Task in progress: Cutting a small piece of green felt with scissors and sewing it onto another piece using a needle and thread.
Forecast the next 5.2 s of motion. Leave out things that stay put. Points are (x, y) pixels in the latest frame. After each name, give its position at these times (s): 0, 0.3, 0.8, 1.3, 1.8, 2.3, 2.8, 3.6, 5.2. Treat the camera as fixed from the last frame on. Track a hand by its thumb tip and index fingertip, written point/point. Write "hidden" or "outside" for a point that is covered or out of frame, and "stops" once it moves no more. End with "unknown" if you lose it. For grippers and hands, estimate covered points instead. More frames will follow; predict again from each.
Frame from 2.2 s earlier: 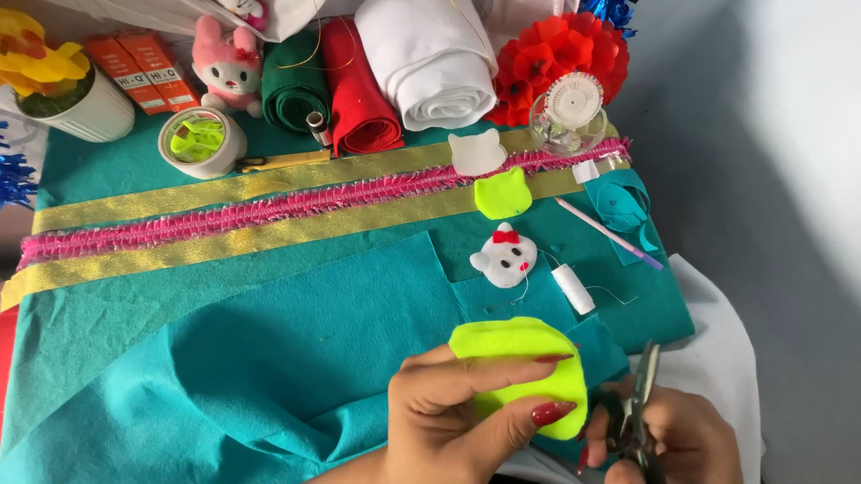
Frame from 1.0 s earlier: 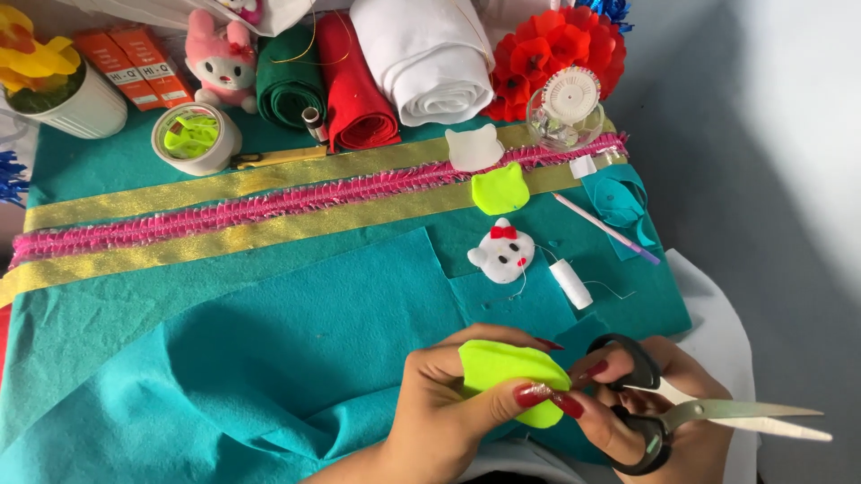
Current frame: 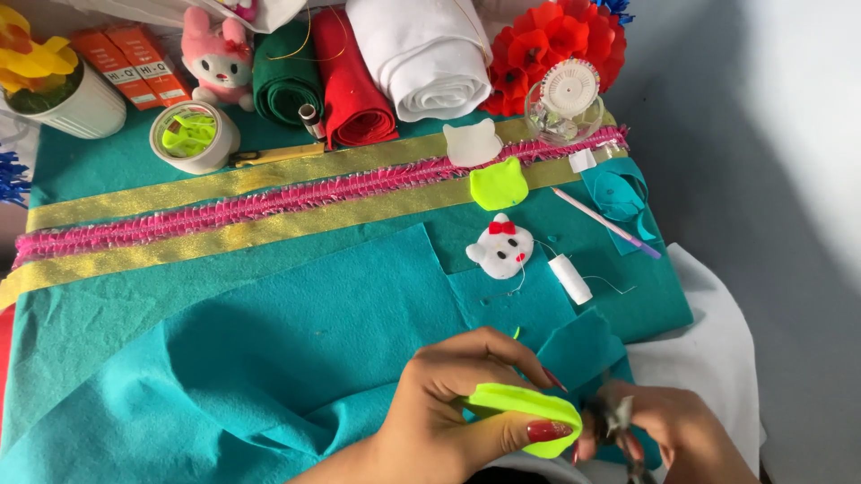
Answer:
large neon green felt cat-head cutout: (530, 414) (538, 416) (533, 408) (545, 417) (549, 421) (539, 410) (544, 434) (557, 449) (561, 452)
black-handled scissors: (619, 428) (707, 422) (710, 405) (595, 449) (596, 451) (594, 436) (607, 463) (612, 464) (605, 454)
left hand: (547, 416)/(557, 401) (567, 425)/(568, 399) (551, 412)/(567, 401) (557, 419)/(574, 409) (557, 422)/(576, 406) (575, 426)/(572, 406) (573, 440)/(581, 423) (579, 452)/(593, 440) (583, 450)/(600, 444)
right hand: (550, 371)/(543, 379) (641, 366)/(593, 373) (615, 424)/(626, 363) (593, 459)/outside (606, 478)/(627, 483) (593, 435)/(592, 472) (601, 447)/(608, 461) outside (626, 468)/(634, 464)

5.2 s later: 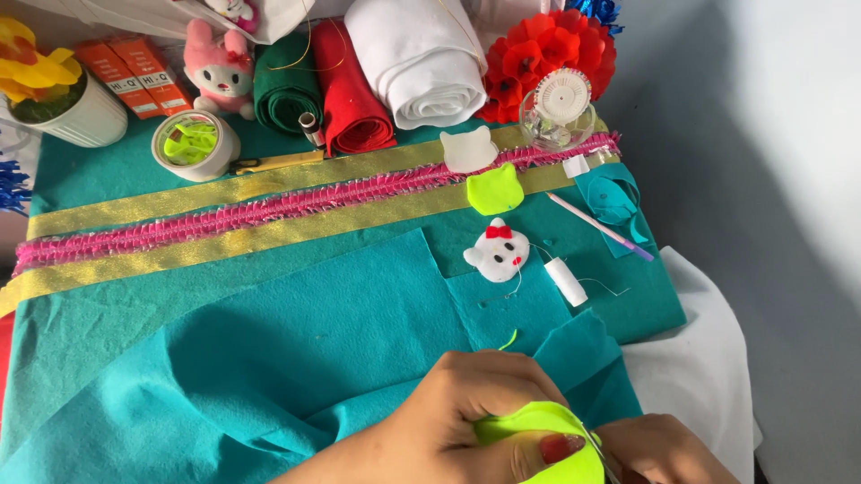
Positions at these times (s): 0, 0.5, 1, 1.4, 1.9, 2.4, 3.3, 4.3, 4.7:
large neon green felt cat-head cutout: (549, 444) (539, 444) (546, 438) (557, 439) (575, 430) (590, 437) (601, 435) stops
black-handled scissors: (601, 457) (587, 455) (599, 460) (611, 460) (608, 433) (617, 438) (616, 432) (625, 429) (620, 435)
left hand: (569, 440)/(587, 436) (566, 442)/(577, 439) (584, 451)/(590, 444) (596, 450)/(598, 448) (601, 417)/(604, 426) (614, 432)/(628, 435) (613, 405)/(596, 434) (623, 410)/(598, 435) (609, 412)/(582, 440)
right hand: (622, 471)/(630, 467) (571, 475)/(587, 473) (584, 479)/outside (571, 467)/(583, 466) (577, 455)/(580, 441) (571, 463)/(570, 446) (570, 467)/(578, 452) (594, 444)/(582, 462) (586, 449)/(589, 476)

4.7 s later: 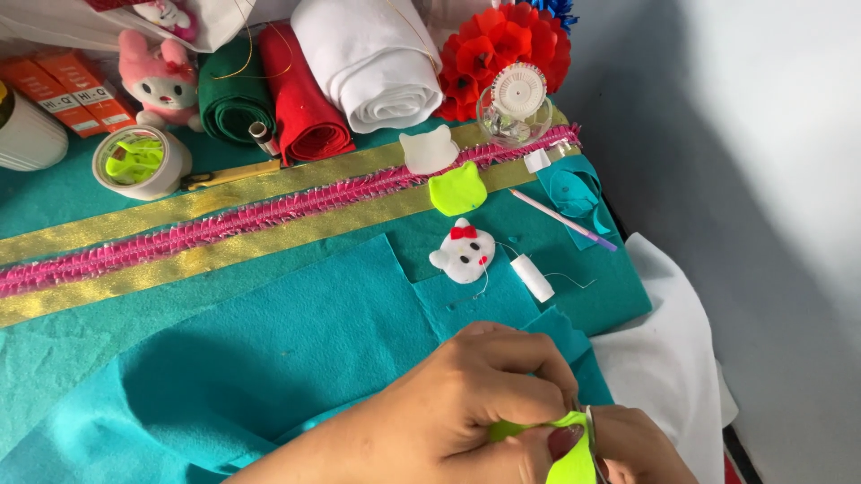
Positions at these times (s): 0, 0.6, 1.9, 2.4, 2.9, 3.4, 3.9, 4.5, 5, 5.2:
large neon green felt cat-head cutout: (558, 449) (554, 443) (503, 357) (482, 349) (492, 351) (495, 356) (494, 352) (499, 357) stops
black-handled scissors: (592, 433) (595, 417) (665, 335) (638, 372) (584, 427) (581, 418) (583, 415) (589, 421) stops
long neon green felt sliver: hidden (585, 365) (554, 340) (545, 333) stops
left hand: (563, 425)/(539, 453) (572, 408)/(534, 427) (512, 408)/(506, 341) (491, 353)/(499, 349) (502, 353)/(508, 346) (510, 357)/(513, 358) (528, 384)/(515, 343) (534, 389)/(501, 330) (538, 395)/(511, 343) (541, 393)/(516, 346)
right hand: (559, 450)/(565, 476) (565, 456)/(540, 429) (576, 352)/(600, 331) (565, 401)/(583, 380) (564, 472)/(562, 453) (567, 454)/(567, 453) (564, 453)/(573, 454) (568, 453)/(569, 455) (580, 470)/(580, 463) (572, 454)/(577, 459)

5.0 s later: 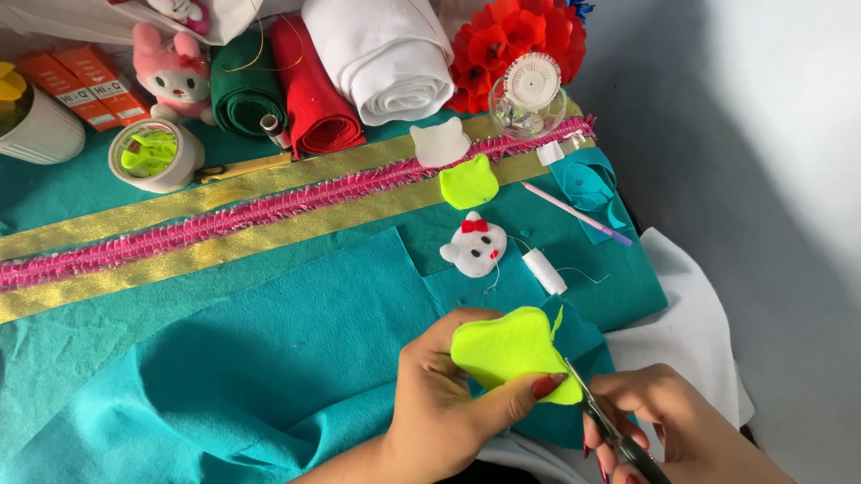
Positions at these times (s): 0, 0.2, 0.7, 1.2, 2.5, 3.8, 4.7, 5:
large neon green felt cat-head cutout: (513, 354) (512, 350) (515, 354) (519, 361) (523, 358) (422, 274) (402, 348) (462, 423)
black-handled scissors: (600, 418) (600, 418) (604, 418) (604, 421) (610, 421) (584, 321) (417, 259) (417, 259)
large teal felt sheet: (270, 368) (270, 368) (270, 368) (270, 368) (270, 368) (270, 368) (281, 351) (279, 360)
long neon green felt sliver: (557, 323) (557, 323) (557, 323) (557, 323) (557, 323) (557, 323) (556, 328) (564, 288)
left hand: (548, 387)/(521, 335) (552, 385)/(526, 337) (551, 384)/(536, 343) (557, 391)/(537, 350) (559, 383)/(545, 349) (444, 280)/(432, 250) (421, 366)/(417, 344) (467, 451)/(476, 434)
right hand: (590, 464)/(590, 457) (582, 448)/(587, 453) (598, 445)/(598, 451) (591, 442)/(590, 453) (592, 439)/(603, 436) (585, 363)/(600, 286) (493, 437)/(505, 369) (494, 403)/(531, 388)

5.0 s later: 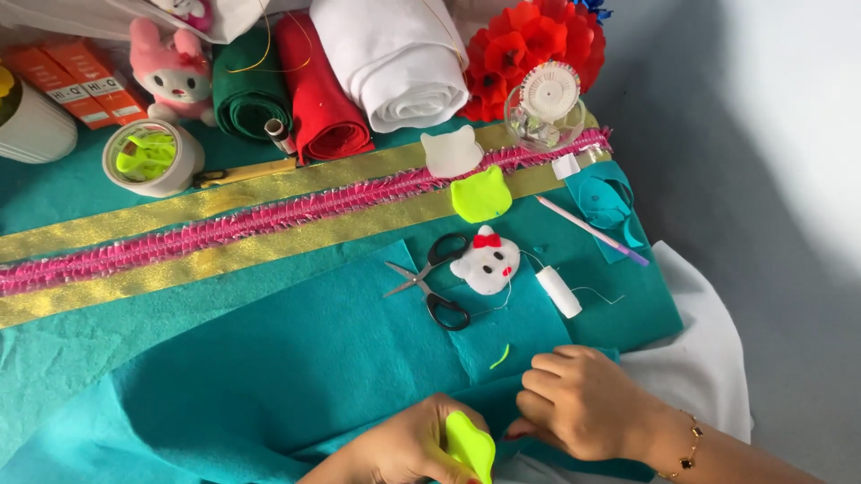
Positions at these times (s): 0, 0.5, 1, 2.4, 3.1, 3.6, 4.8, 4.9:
large neon green felt cat-head cutout: (470, 448) (421, 382) (398, 392) (435, 445) (436, 397) (431, 381) (426, 366) (428, 367)
long neon green felt sliver: (580, 315) (592, 253) (603, 195) stops
short curved neon green felt sliver: (500, 358) (500, 358) (500, 358) (500, 358) (597, 202) stops
left hand: (476, 480)/(484, 459) (433, 397)/(438, 381) (411, 406)/(407, 394) (454, 481)/(469, 474) (451, 410)/(455, 390) (446, 394)/(451, 373) (442, 378)/(441, 360) (443, 381)/(443, 362)
right hand: (503, 427)/(541, 411) (593, 151)/(592, 181) (635, 221)/(634, 228) (585, 297)/(578, 304) (612, 209)/(611, 210) (596, 263)/(589, 251) (589, 341)/(574, 319) (575, 388)/(553, 354)

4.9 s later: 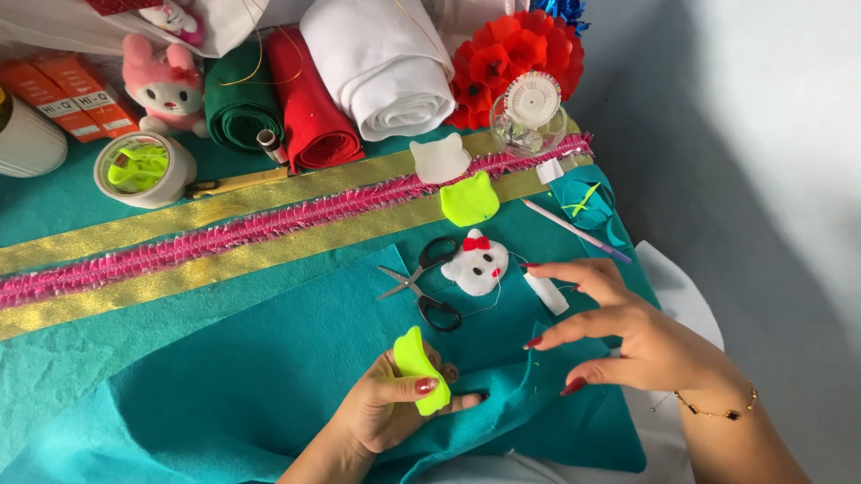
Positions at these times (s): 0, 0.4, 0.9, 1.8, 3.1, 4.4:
large neon green felt cat-head cutout: (421, 371) (481, 413) (485, 409) (458, 357) (369, 313) (372, 321)
needle with white thread: (494, 305) (494, 305) (494, 305) (494, 305) (494, 305) (482, 328)
left hand: (437, 384)/(436, 366) (497, 429)/(495, 414) (507, 425)/(502, 408) (483, 368)/(474, 343) (362, 306)/(373, 291) (370, 314)/(377, 296)
right hand: (564, 386)/(542, 353) (536, 373)/(522, 358) (541, 382)/(531, 365) (595, 209)/(595, 211) (495, 315)/(497, 303) (499, 325)/(500, 328)

